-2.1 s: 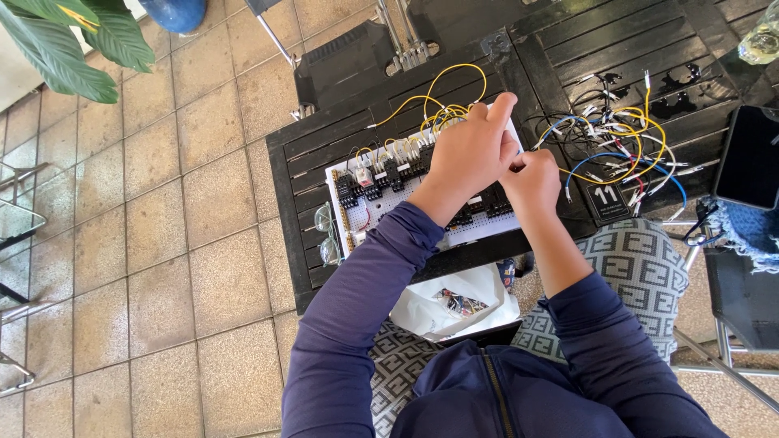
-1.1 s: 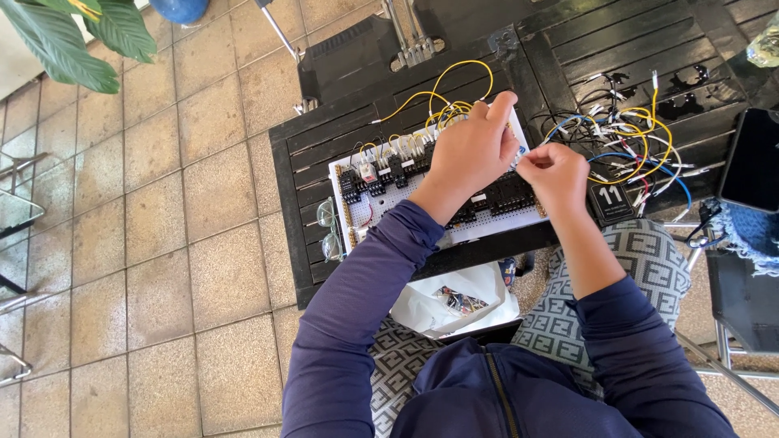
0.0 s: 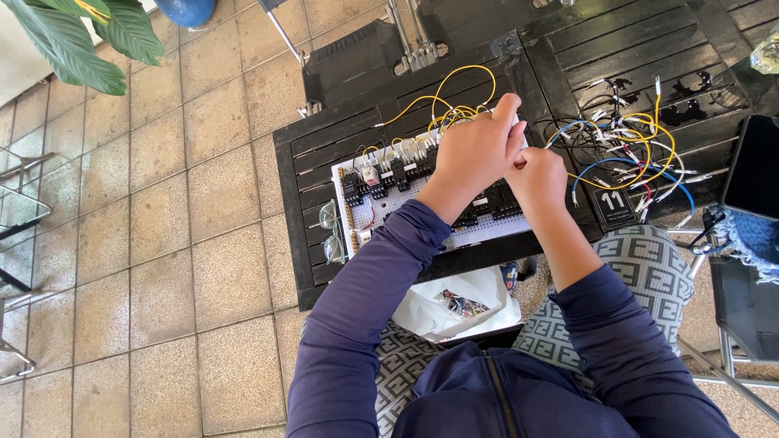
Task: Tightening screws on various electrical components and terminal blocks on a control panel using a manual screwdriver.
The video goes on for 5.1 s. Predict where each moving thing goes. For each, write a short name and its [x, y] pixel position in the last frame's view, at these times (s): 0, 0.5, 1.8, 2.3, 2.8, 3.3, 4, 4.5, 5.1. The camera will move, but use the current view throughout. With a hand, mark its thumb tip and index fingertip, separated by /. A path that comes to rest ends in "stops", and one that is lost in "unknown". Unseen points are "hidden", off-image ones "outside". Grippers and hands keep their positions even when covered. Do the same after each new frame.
left hand: [519, 128]/[510, 108] [523, 130]/[517, 110] [528, 135]/[515, 124] [525, 130]/[506, 126] [521, 132]/[508, 118] [521, 134]/[508, 118] [523, 135]/[511, 119] [520, 135]/[512, 106] [515, 141]/[512, 103]

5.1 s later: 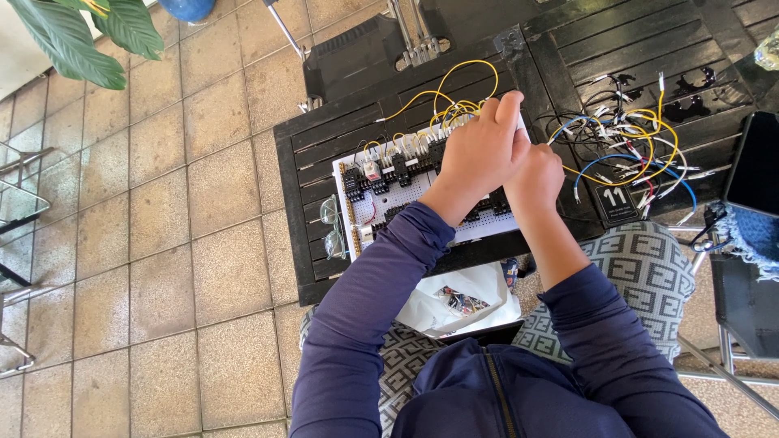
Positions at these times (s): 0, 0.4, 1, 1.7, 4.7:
left hand: [518, 135]/[515, 97] [520, 133]/[514, 95] [510, 115]/[514, 92] [523, 119]/[520, 104] [464, 405]/[465, 400]

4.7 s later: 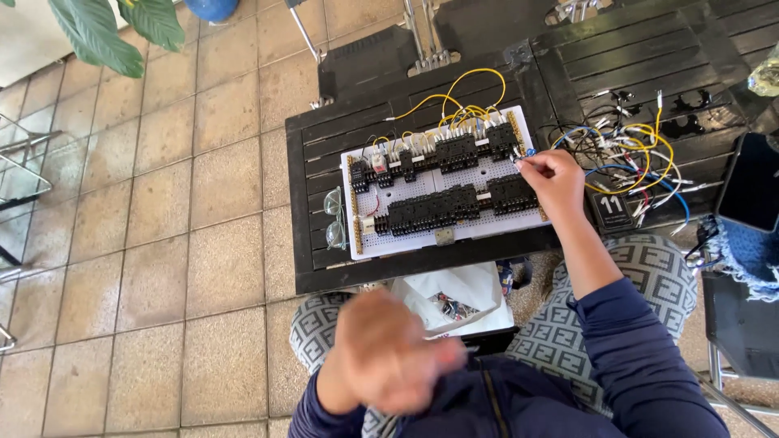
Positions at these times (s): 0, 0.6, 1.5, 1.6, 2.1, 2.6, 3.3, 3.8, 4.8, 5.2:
blue and orange screwdriver: hidden [374, 286] [392, 276] [392, 277] [390, 276] [389, 271] [388, 269] [387, 275] stops
black smartphone: [751, 183] [751, 183] [769, 164] [765, 168] outside outside outside [763, 167] [749, 175] [749, 175]
left hand: [451, 364]/[452, 355] [356, 260]/[358, 240] [373, 250]/[382, 235] stops
right hand: [520, 163]/[521, 166] [522, 167]/[526, 164] [714, 180]/outside [721, 181]/outside [742, 168]/outside [714, 159]/outside [714, 161]/outside [721, 178]/outside [625, 160]/[631, 158] [648, 121]/[645, 119]

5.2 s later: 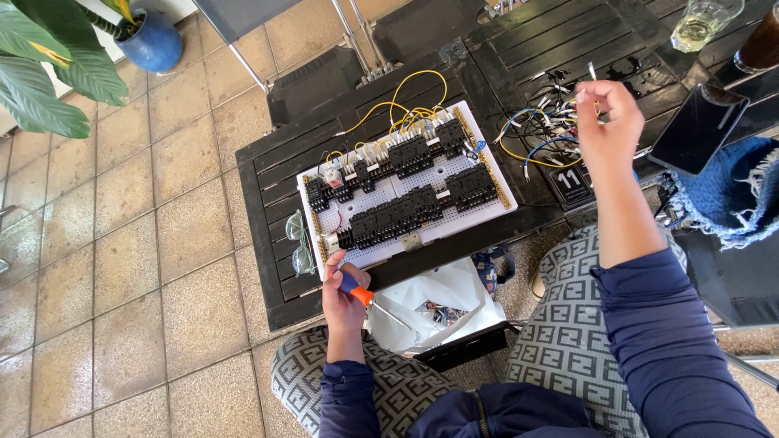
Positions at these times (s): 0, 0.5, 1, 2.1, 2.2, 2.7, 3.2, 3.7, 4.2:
short red wire: [596, 107] [531, 128] [479, 145] [474, 158] stops
right hand: [584, 94]/[580, 93] [484, 131]/[473, 127] [470, 141]/[471, 141] [470, 151]/[466, 155] stops

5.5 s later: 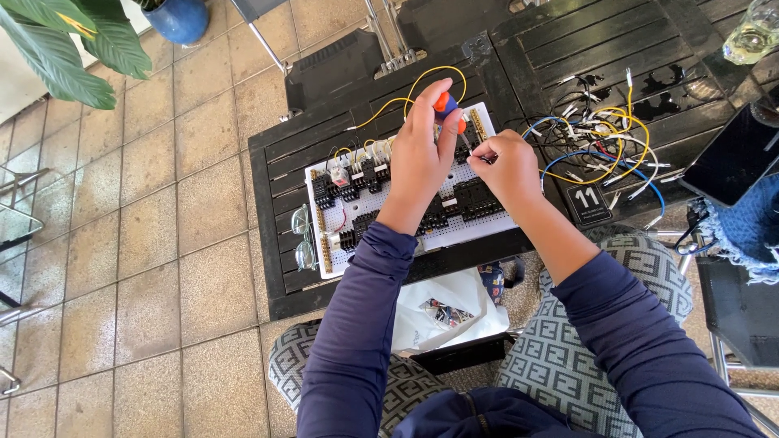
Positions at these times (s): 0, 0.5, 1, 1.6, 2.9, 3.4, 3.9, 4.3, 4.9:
blue and orange screwdriver: [458, 122] [462, 119] [470, 104] [464, 112] [467, 111] [459, 111] [460, 107] [462, 120] [433, 151]
short red wire: [486, 158] [485, 160] [486, 156] [486, 158] [489, 154] [492, 166] [500, 172] [491, 159] [483, 159]
left hand: [458, 113]/[446, 81] [466, 115]/[463, 83] [466, 106]/[471, 61] [464, 101]/[475, 77] [472, 108]/[472, 56] [469, 104]/[462, 63] [464, 104]/[457, 57] [457, 108]/[432, 68] [412, 143]/[399, 134]
right hand: [474, 159]/[478, 155] [473, 161]/[476, 158] [475, 159]/[478, 159] [473, 160]/[477, 157] [475, 159]/[480, 160] [483, 146]/[483, 145] [496, 151]/[504, 154] [498, 158]/[499, 157] [480, 147]/[481, 141]

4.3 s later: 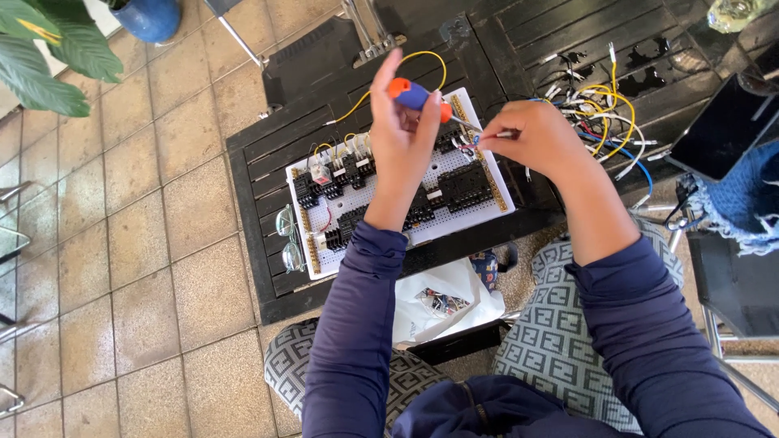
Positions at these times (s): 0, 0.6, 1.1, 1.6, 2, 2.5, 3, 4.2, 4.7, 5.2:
blue and orange screwdriver: [441, 111] [416, 143] [417, 139] [420, 147] [418, 145] [418, 145] [418, 148] [424, 145] [369, 156] [369, 173]
short red wire: [475, 148] [467, 149] [458, 141] [462, 145] [460, 145] [468, 147] [462, 151] [474, 150] [456, 145] [456, 142]
left hand: [434, 98]/[406, 58] [394, 136]/[381, 127] [396, 135]/[382, 133] [399, 137]/[386, 133] [396, 138]/[383, 135] [397, 137]/[383, 134] [397, 140]/[381, 130] [403, 142]/[389, 127] [346, 157]/[324, 145] [345, 172]/[327, 155]
right hand: [482, 147]/[483, 147] [464, 136]/[464, 130] [468, 147]/[464, 150] [462, 133]/[463, 131] [467, 139]/[464, 135] [474, 156]/[474, 146] [467, 159]/[471, 153] [459, 146]/[457, 142] [461, 144]/[460, 139] [456, 140]/[454, 137]

